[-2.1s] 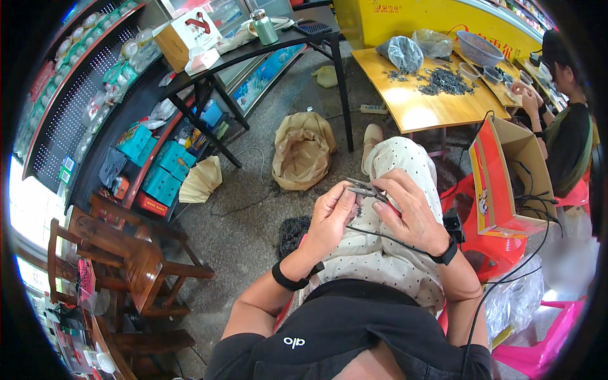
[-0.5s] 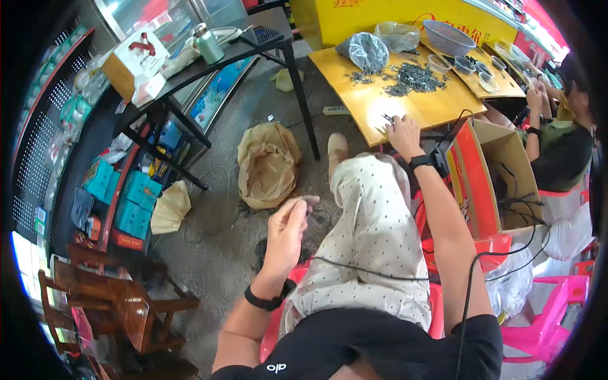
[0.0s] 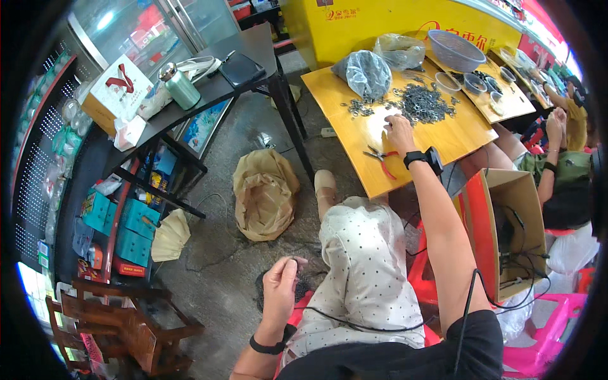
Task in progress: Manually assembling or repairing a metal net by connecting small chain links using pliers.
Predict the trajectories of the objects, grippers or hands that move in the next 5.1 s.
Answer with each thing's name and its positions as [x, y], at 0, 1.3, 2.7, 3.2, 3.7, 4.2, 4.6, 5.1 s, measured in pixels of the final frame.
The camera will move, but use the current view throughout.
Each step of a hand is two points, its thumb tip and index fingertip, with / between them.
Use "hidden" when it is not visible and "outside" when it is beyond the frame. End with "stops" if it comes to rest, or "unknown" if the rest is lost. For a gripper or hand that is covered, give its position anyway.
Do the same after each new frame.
thin metal chain: [295, 266] [317, 264] [305, 259] [307, 261] [312, 274] [315, 307] stops
small metal link: hidden hidden hidden [372, 106] [346, 213] [327, 305] stops
left hand: [292, 263]/[304, 262] [313, 264]/[312, 259] [302, 257]/[305, 256] [303, 256]/[306, 255] [305, 269]/[309, 267] [313, 307]/[312, 302] [310, 313]/[308, 310] [313, 312]/[309, 307]
right hand: [386, 125]/[386, 121] [324, 257]/[331, 239] [372, 114]/[369, 110] [373, 107]/[373, 107] [353, 211]/[350, 207] [336, 302]/[328, 297] [333, 312]/[326, 305] [333, 308]/[327, 304]

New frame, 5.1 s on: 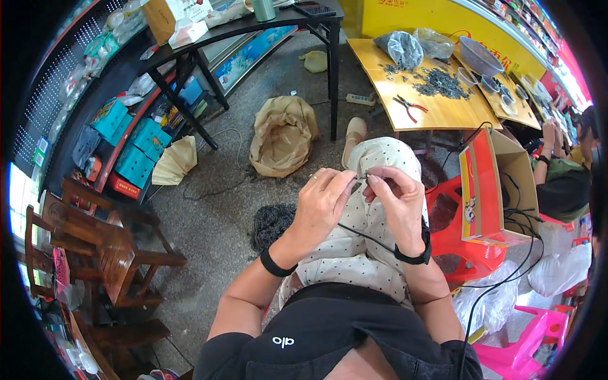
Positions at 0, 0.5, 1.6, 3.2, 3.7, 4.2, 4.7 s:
red-handled pliers: [408, 105] [408, 105] [408, 105] [378, 180] [376, 180] [372, 179] [368, 186]
thin metal chain: [356, 180] [359, 181] [352, 195] [356, 194] [362, 196] [357, 188] [345, 179]
left hand: [351, 186]/[351, 173] [354, 185]/[356, 177] [346, 181]/[353, 194] [351, 184]/[353, 200] [356, 185]/[367, 191] [355, 188]/[358, 193] [344, 179]/[350, 185]
right hand: [373, 179]/[368, 174] [367, 184]/[368, 180] [373, 188]/[363, 179] [365, 187]/[373, 169] [365, 189]/[370, 174] [362, 183]/[370, 171] [366, 201]/[372, 179]

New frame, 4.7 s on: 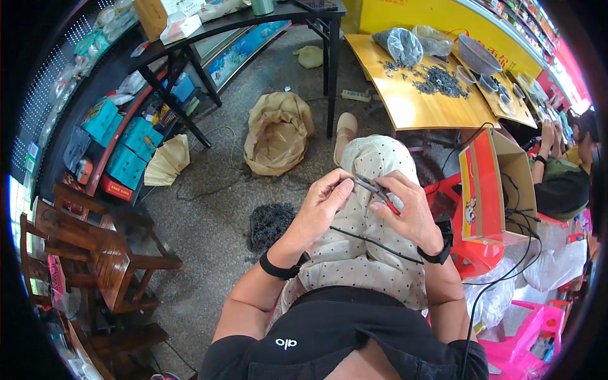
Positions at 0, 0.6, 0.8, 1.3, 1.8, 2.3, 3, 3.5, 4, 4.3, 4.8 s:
red-handled pliers: [378, 193] [375, 195] [372, 195] [371, 195] [368, 193] [369, 194] [413, 119] [409, 101] stops
thin metal chain: [351, 183] [346, 192] [346, 190] [346, 191] [345, 190] [346, 190] [349, 192] [352, 187] [351, 190] [371, 164] [340, 195]
left hand: [350, 183]/[356, 189] [345, 180]/[351, 184] [343, 180]/[348, 183] [343, 179]/[348, 188] [343, 178]/[347, 189] [343, 178]/[346, 189] [346, 179]/[351, 191] [347, 177]/[356, 188] [349, 181]/[360, 191] [349, 182]/[359, 186] [343, 197]/[351, 174]
right hand: [373, 205]/[378, 183] [370, 206]/[376, 187] [370, 205]/[374, 188] [367, 203]/[371, 189] [366, 205]/[370, 191] [368, 205]/[370, 193] [411, 125]/[415, 123] [400, 101]/[407, 97] [358, 184]/[358, 177] [399, 134]/[395, 142] [431, 99]/[427, 92]

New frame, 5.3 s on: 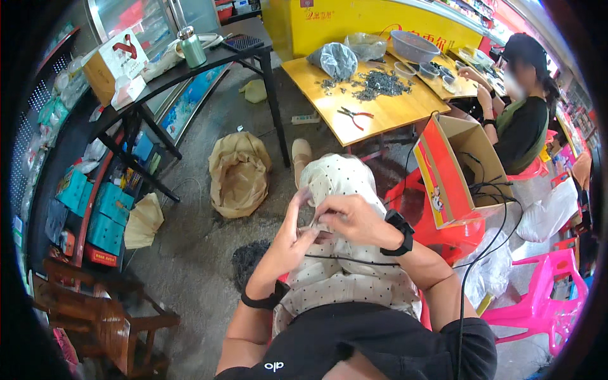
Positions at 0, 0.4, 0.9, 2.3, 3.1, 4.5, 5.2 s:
thin metal chain: [312, 226] [319, 209] [314, 217] [313, 217] [314, 217] [318, 216] [316, 220]
left hand: [313, 230]/[306, 190] [307, 213]/[311, 217] [301, 210]/[307, 216] [303, 211]/[309, 219] [307, 214]/[314, 222] [311, 219]/[310, 221] [312, 222]/[311, 222]
right hand: [326, 222]/[321, 219] [350, 195]/[342, 195] [341, 202]/[325, 206] [328, 220]/[320, 219] [327, 220]/[321, 219] [332, 214]/[330, 214] [325, 221]/[322, 222]

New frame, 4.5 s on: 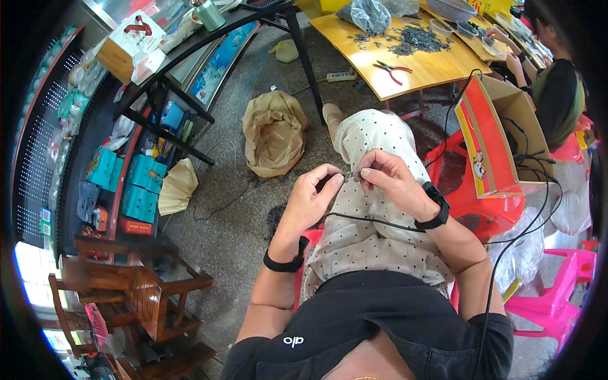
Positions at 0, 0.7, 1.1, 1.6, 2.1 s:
left hand: [342, 178]/[342, 180] [344, 181]/[343, 181] [344, 181]/[345, 177] [353, 185]/[351, 174] [357, 185]/[354, 179]

